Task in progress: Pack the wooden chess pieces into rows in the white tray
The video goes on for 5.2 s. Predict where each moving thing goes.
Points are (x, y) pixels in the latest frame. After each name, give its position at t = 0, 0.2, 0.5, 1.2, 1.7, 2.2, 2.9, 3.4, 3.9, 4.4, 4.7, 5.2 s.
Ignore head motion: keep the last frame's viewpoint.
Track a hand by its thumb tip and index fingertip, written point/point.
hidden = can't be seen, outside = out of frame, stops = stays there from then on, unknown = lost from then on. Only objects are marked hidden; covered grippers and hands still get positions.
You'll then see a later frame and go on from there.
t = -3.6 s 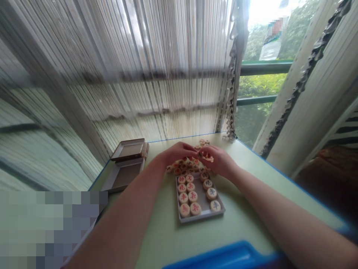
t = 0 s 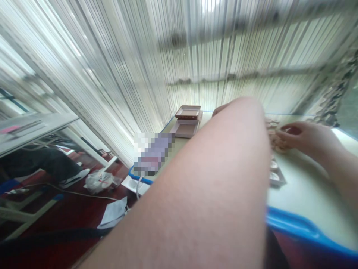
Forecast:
right hand: (276, 135)/(283, 133) (275, 134)/(281, 132) (267, 138)/(270, 138) (275, 179)/(267, 169) (274, 179)/(268, 170) (275, 178)/(266, 168) (277, 178)/(266, 166) (277, 178)/(267, 167) (278, 179)/(267, 172) (281, 176)/(268, 172) (279, 174)/(269, 171) (278, 171)/(269, 168)

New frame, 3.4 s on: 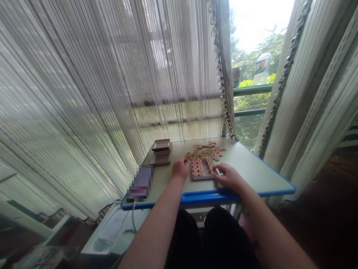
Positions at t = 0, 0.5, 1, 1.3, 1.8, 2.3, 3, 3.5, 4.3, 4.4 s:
left hand: (185, 162)/(188, 163) (186, 162)/(189, 164) (186, 162)/(189, 163) (186, 162)/(189, 164) (183, 159)/(185, 159) (194, 145)/(193, 146) (196, 147)/(194, 149) (204, 142)/(203, 144) (203, 149)/(204, 151) (203, 149)/(204, 150)
right hand: (216, 174)/(212, 170) (216, 175)/(212, 173) (217, 173)/(213, 173) (216, 172)/(213, 172) (215, 170)/(213, 171) (210, 153)/(210, 154) (209, 148)/(208, 142) (208, 149)/(208, 142) (205, 152)/(204, 149) (206, 152)/(204, 148)

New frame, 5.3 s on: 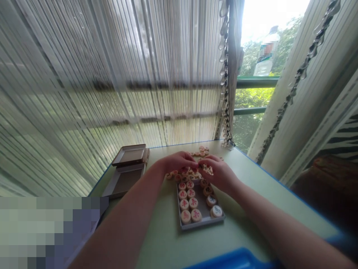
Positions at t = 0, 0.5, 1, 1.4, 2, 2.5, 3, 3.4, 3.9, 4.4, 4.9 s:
round wooden chess piece with dark character: (199, 166) (199, 181) (198, 184) stops
left hand: (199, 164)/(199, 169) (179, 142)/(179, 147) (180, 144)/(179, 149) (177, 144)/(177, 148) (176, 144)/(176, 148) (175, 147)/(175, 150) (174, 150)/(173, 153) (178, 153)/(177, 156) (179, 153)/(178, 157) (176, 151)/(177, 153) (178, 151)/(180, 154)
right hand: (202, 169)/(198, 164) (199, 188)/(195, 183) (201, 193)/(197, 188) (200, 195)/(195, 188) (200, 190)/(198, 186) (201, 175)/(199, 173) (200, 183)/(199, 182) (199, 190)/(197, 187) (199, 188)/(197, 187) (210, 158)/(216, 155) (217, 160)/(212, 158)

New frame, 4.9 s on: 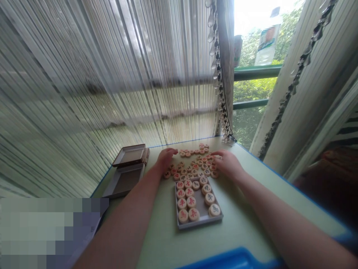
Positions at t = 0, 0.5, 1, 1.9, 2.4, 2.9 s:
left hand: (176, 151)/(178, 153) (179, 153)/(177, 157) (183, 154)/(184, 153) (187, 157)/(186, 156) (189, 161)/(189, 158) (186, 166)/(190, 165)
right hand: (216, 158)/(211, 156) (207, 159)/(204, 157) (222, 159)/(215, 156) (217, 159)/(216, 160) (212, 163)/(208, 162) (206, 171)/(201, 169)

